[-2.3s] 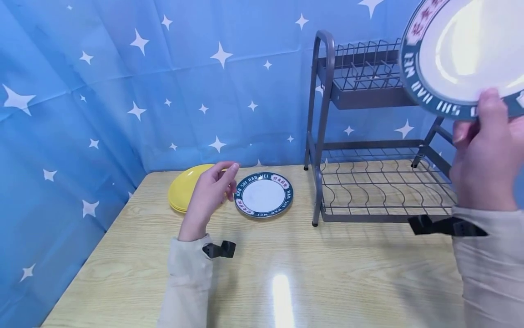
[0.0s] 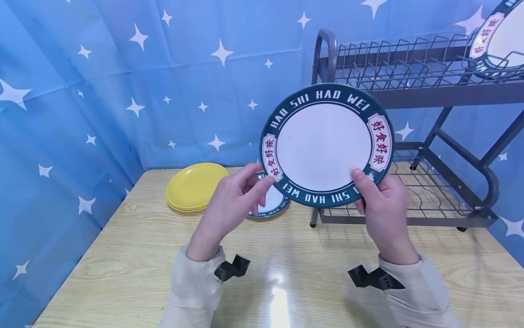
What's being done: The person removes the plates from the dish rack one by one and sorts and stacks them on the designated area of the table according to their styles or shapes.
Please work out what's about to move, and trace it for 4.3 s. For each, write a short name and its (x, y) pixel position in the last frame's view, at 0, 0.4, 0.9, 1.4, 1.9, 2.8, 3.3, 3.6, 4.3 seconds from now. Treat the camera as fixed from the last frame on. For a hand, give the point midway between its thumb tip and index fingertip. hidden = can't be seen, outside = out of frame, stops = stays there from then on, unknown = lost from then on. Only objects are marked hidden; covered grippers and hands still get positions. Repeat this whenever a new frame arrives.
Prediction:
white plate with dark green lettered rim: (325, 146) (318, 151) (310, 158) (308, 163) (306, 167) (305, 167) (302, 163) (300, 160) (279, 139)
left hand: (280, 176) (275, 173) (273, 176) (273, 177) (272, 175) (271, 177) (267, 174) (266, 172) (247, 157)
right hand: (362, 168) (355, 169) (351, 172) (350, 174) (349, 174) (346, 176) (346, 175) (347, 176) (366, 165)

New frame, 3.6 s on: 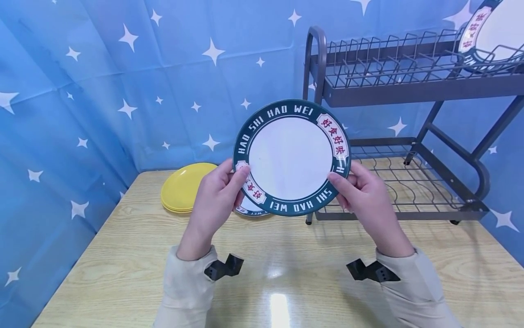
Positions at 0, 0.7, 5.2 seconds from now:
white plate with dark green lettered rim: (291, 159) (267, 138) (253, 190)
left hand: (257, 171) (237, 157) (238, 195)
right hand: (338, 174) (357, 162) unknown

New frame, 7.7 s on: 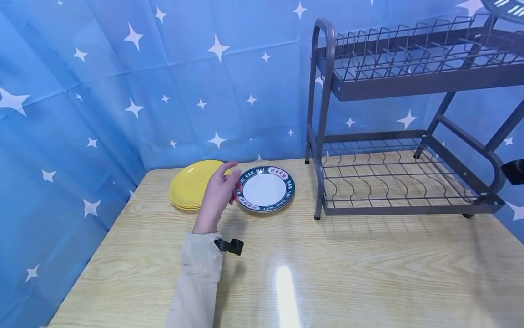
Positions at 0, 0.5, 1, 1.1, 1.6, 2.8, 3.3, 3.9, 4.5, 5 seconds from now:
white plate with dark green lettered rim: hidden hidden (416, 61) (405, 73) (353, 93) (286, 128) (275, 130) (263, 132) (259, 147) (260, 158)
left hand: (245, 166) (255, 155) (266, 156) (269, 157) (271, 156) (252, 156) (242, 152) (231, 147) (229, 151) (234, 161)

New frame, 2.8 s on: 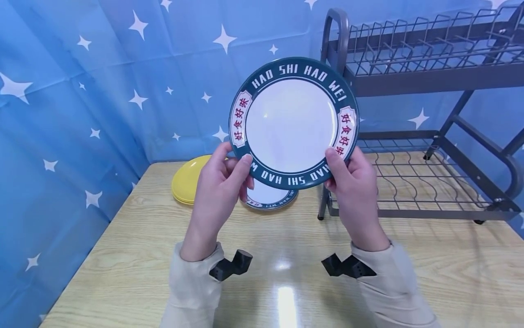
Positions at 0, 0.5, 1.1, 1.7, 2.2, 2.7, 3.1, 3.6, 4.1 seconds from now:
white plate with dark green lettered rim: (292, 124) (281, 126) (268, 128) (263, 143) (264, 155) (265, 164) (264, 173) (267, 183) hidden
left hand: (256, 153) (246, 148) (234, 143) (232, 147) (237, 157) (240, 168) (243, 176) (246, 183) unknown
right hand: (337, 145) (336, 137) (318, 146) (306, 155) (305, 162) (302, 169) (299, 178) (300, 188) unknown

